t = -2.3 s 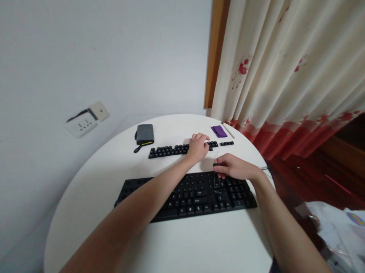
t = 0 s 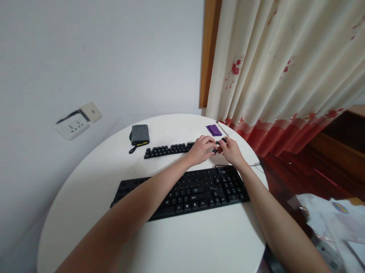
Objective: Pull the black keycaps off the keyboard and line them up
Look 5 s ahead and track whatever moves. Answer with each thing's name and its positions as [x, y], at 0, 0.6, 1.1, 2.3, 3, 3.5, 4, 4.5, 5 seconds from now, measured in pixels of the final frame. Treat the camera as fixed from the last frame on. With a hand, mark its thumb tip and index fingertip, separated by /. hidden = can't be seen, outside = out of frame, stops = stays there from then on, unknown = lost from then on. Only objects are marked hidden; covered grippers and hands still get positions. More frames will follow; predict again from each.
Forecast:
wire keycap puller: [224, 140] [229, 138] [231, 138] [230, 137] [231, 137] [218, 164] [219, 166] [216, 157] [225, 139]
black keycap: hidden hidden hidden hidden hidden [216, 181] [216, 181] [217, 176] [216, 148]
left hand: [215, 153]/[217, 151] [212, 155]/[212, 148] [206, 149]/[213, 151] [204, 151]/[212, 151] [200, 143]/[207, 145] [199, 145]/[207, 146] [201, 146]/[208, 147] [203, 147]/[210, 148] [217, 152]/[217, 148]
right hand: [218, 139]/[220, 144] [225, 135]/[225, 140] [226, 135]/[226, 141] [226, 135]/[225, 141] [226, 135]/[225, 141] [214, 172]/[214, 176] [217, 175]/[214, 177] [211, 162]/[214, 168] [219, 140]/[220, 144]

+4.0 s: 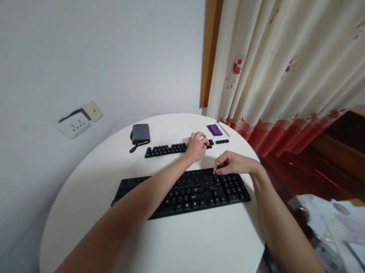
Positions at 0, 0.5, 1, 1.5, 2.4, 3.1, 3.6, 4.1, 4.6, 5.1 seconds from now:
wire keycap puller: [220, 165] [217, 157] [226, 139] [225, 140] [230, 139] [221, 153] [222, 150] [222, 149] stops
black keycap: [216, 180] [217, 176] [217, 148] [215, 149] [214, 154] [214, 155] [215, 151] [215, 148] stops
left hand: [202, 145]/[208, 147] [203, 146]/[210, 147] [217, 151]/[218, 148] [215, 151]/[217, 146] [215, 161]/[215, 155] [200, 137]/[204, 136] [199, 137]/[203, 136] [201, 139]/[205, 137] [201, 141]/[205, 141] [201, 141]/[205, 141]
right hand: [217, 174]/[214, 177] [212, 162]/[214, 168] [220, 140]/[220, 144] [218, 139]/[219, 144] [226, 136]/[225, 142] [221, 157]/[214, 157] [220, 153]/[215, 153] [221, 152]/[214, 148] [220, 151]/[213, 146] [220, 150]/[217, 152]

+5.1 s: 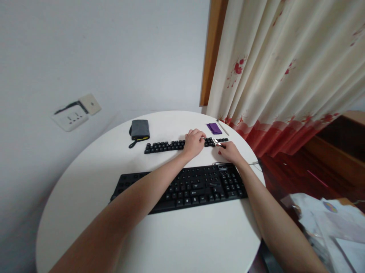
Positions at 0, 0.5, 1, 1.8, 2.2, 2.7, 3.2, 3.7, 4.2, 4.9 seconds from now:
wire keycap puller: [222, 146] [222, 146] [223, 145] [222, 145] [222, 145] [222, 145] [233, 134] [240, 149] [226, 170] [230, 134]
black keycap: hidden hidden hidden hidden hidden hidden hidden hidden [225, 178] [221, 148]
left hand: [201, 138]/[205, 139] [201, 140]/[205, 145] [202, 143]/[205, 148] [202, 143]/[205, 147] [202, 143]/[206, 147] [198, 137]/[203, 141] [197, 136]/[204, 138] [204, 142]/[209, 147] [204, 143]/[209, 148] [214, 142]/[217, 139]
right hand: [220, 149]/[216, 150] [220, 148]/[216, 149] [220, 148]/[216, 148] [219, 149]/[216, 149] [219, 149]/[216, 151] [219, 148]/[217, 152] [230, 132]/[224, 132] [234, 152]/[234, 151] [222, 172]/[221, 176] [225, 133]/[226, 141]

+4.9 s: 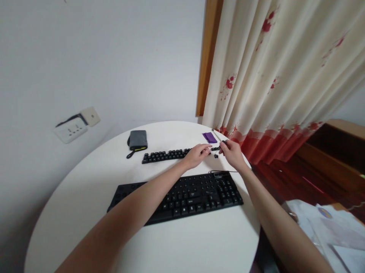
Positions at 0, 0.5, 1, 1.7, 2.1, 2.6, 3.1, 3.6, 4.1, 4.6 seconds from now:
wire keycap puller: [224, 143] [218, 145] [221, 145] [220, 147] [222, 145] [221, 150] stops
black keycap: [216, 156] [209, 151] [210, 153] [211, 156] [210, 152] [213, 151] stops
left hand: [210, 151]/[213, 147] [210, 157]/[213, 148] [211, 156]/[214, 154] [212, 160]/[214, 157] [211, 154]/[212, 153] [211, 150]/[209, 144] [203, 143]/[206, 146] stops
right hand: [220, 142]/[221, 150] [214, 144]/[214, 149] [216, 143]/[217, 148] [216, 147]/[216, 149] [217, 145]/[217, 147] [214, 152]/[212, 151] [218, 154]/[217, 153] stops

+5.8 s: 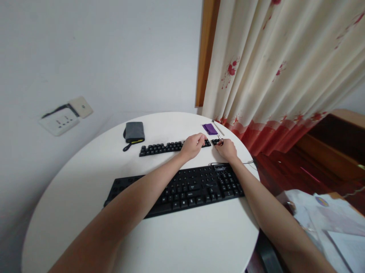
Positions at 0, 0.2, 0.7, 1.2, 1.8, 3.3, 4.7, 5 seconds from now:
wire keycap puller: [220, 143] [221, 142] [223, 142] [230, 156] [227, 160] [222, 137] [229, 143] [225, 143]
black keycap: hidden hidden hidden hidden [223, 176] [213, 148] [222, 145] [220, 145]
left hand: [204, 137]/[207, 141] [205, 137]/[207, 141] [205, 138]/[208, 143] [206, 140]/[208, 145] [206, 140]/[209, 145] [214, 150]/[216, 149] [209, 139]/[210, 135] [207, 138]/[209, 135]
right hand: [217, 147]/[217, 147] [218, 147]/[218, 147] [220, 143]/[219, 144] [225, 158]/[221, 158] [223, 161]/[225, 169] [218, 135]/[218, 142] [224, 145]/[224, 145] [220, 145]/[221, 145]

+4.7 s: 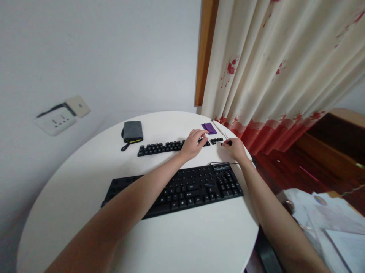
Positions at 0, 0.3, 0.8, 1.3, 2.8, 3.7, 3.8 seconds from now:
wire keycap puller: [229, 143] [225, 142] [225, 143] [223, 141] [232, 159] [218, 136] [220, 136]
black keycap: hidden hidden hidden hidden [227, 175] [209, 144] [210, 146]
left hand: [208, 138]/[210, 134] [206, 137]/[209, 134] [206, 137]/[209, 135] [206, 137]/[209, 135] [206, 140]/[210, 139] [210, 147]/[213, 141] [211, 149]/[215, 141]
right hand: [223, 144]/[223, 144] [220, 145]/[220, 144] [221, 146]/[222, 145] [220, 144]/[220, 143] [230, 160]/[230, 168] [216, 136]/[215, 141] [217, 136]/[217, 141]

